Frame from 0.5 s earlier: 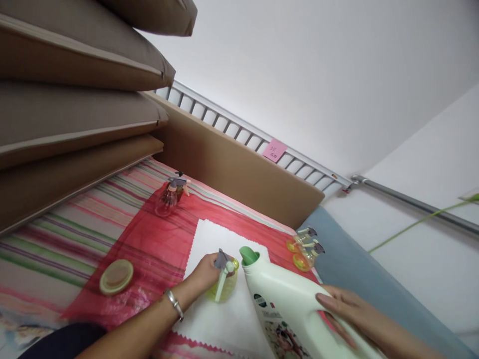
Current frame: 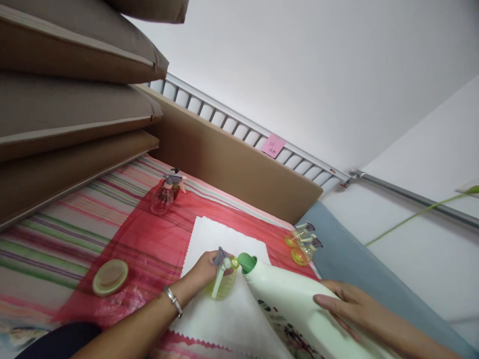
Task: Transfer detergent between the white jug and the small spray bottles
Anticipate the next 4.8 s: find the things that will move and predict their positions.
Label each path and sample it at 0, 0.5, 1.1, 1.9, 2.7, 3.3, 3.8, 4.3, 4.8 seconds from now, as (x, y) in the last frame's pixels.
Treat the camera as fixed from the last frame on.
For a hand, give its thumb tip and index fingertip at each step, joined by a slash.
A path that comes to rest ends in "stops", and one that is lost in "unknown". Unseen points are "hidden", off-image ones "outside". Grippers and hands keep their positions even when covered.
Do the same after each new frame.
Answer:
white detergent jug: (308, 315) (315, 314) (318, 313) (321, 313) (326, 313) stops

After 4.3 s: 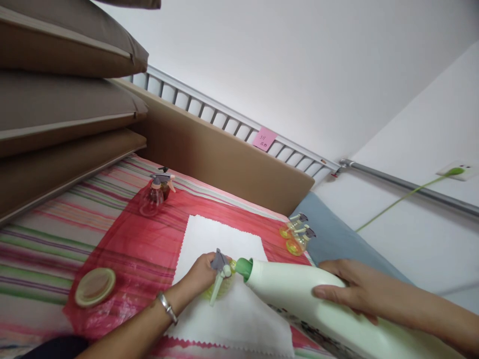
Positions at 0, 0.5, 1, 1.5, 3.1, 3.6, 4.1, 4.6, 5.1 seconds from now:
white detergent jug: (318, 309) (319, 308) (319, 309) (318, 309) (321, 310) (311, 295) (303, 284) (270, 242) (287, 252)
yellow ribbed spray bottle: (220, 282) (220, 283) (220, 283) (220, 284) (220, 284) (218, 282) (217, 278) (224, 279) (232, 281)
green and grey spray head: (220, 265) (220, 266) (220, 266) (221, 267) (221, 268) (217, 263) (211, 260) (212, 266) (219, 268)
left hand: (233, 274)/(233, 263) (231, 274)/(232, 263) (231, 273)/(233, 264) (231, 274)/(233, 265) (231, 275)/(233, 265) (232, 271)/(231, 261) (228, 268)/(226, 257) stops

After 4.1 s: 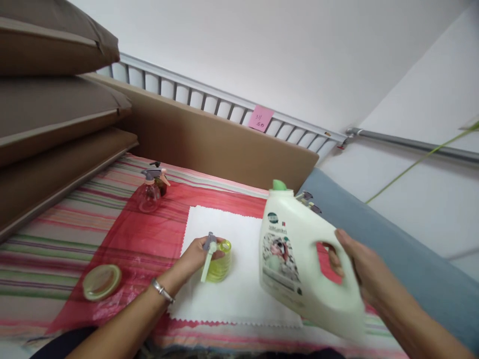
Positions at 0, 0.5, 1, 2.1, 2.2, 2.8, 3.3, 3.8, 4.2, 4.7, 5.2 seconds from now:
white detergent jug: (303, 261) (270, 223) (287, 230) stops
yellow ribbed spray bottle: (218, 263) (225, 263) (234, 265) (270, 299) (269, 302) (260, 300) (265, 304) (276, 299) (273, 304) (277, 299) (260, 304)
green and grey spray head: (210, 247) (213, 253) (218, 253) hidden (371, 275) (332, 283) (290, 278) (275, 272) (261, 272) (254, 267) (261, 279)
left hand: (228, 253)/(227, 243) (229, 256)/(226, 241) (234, 255)/(224, 243) (367, 223)/(318, 202) (364, 235)/(320, 214) (334, 250)/(308, 232) (310, 262)/(283, 244) (291, 259)/(277, 263) (273, 254)/(270, 255) (270, 250)/(264, 252) (271, 259)/(276, 277)
right hand: (334, 225)/(334, 252) (291, 225)/(276, 235) (298, 264)/(294, 264) (289, 293)/(266, 281) (288, 294)/(266, 283) (279, 292)/(257, 277) (288, 301)/(258, 280) (304, 307)/(264, 282) (305, 329)/(261, 280) (308, 332)/(271, 275) (285, 292)/(247, 282)

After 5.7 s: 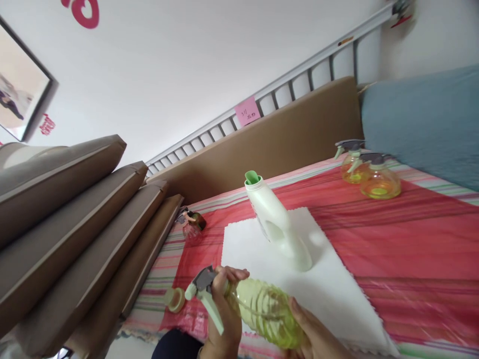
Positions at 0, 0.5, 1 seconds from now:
right hand: (285, 293)/(262, 289) (282, 295)/(266, 287) (279, 311)/(269, 283)

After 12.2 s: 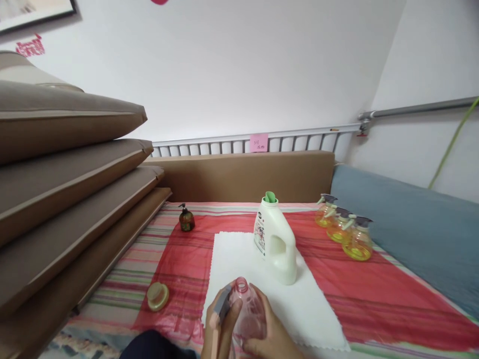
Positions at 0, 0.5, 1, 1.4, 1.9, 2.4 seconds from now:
white detergent jug: (275, 239) (275, 239) (275, 239) (272, 242) (305, 272) (312, 301)
pink spray bottle: (248, 315) (246, 293) stops
pink and grey spray head: (220, 309) (215, 297) (221, 290) (226, 285) (227, 288) (229, 287)
left hand: (241, 311)/(237, 294) (229, 287)/(229, 275) unknown
right hand: (250, 345)/(248, 286) (244, 311)/(250, 275) (260, 302)/(259, 273) (279, 242)/(282, 246) (302, 250)/(312, 258) (327, 285)/(343, 306)

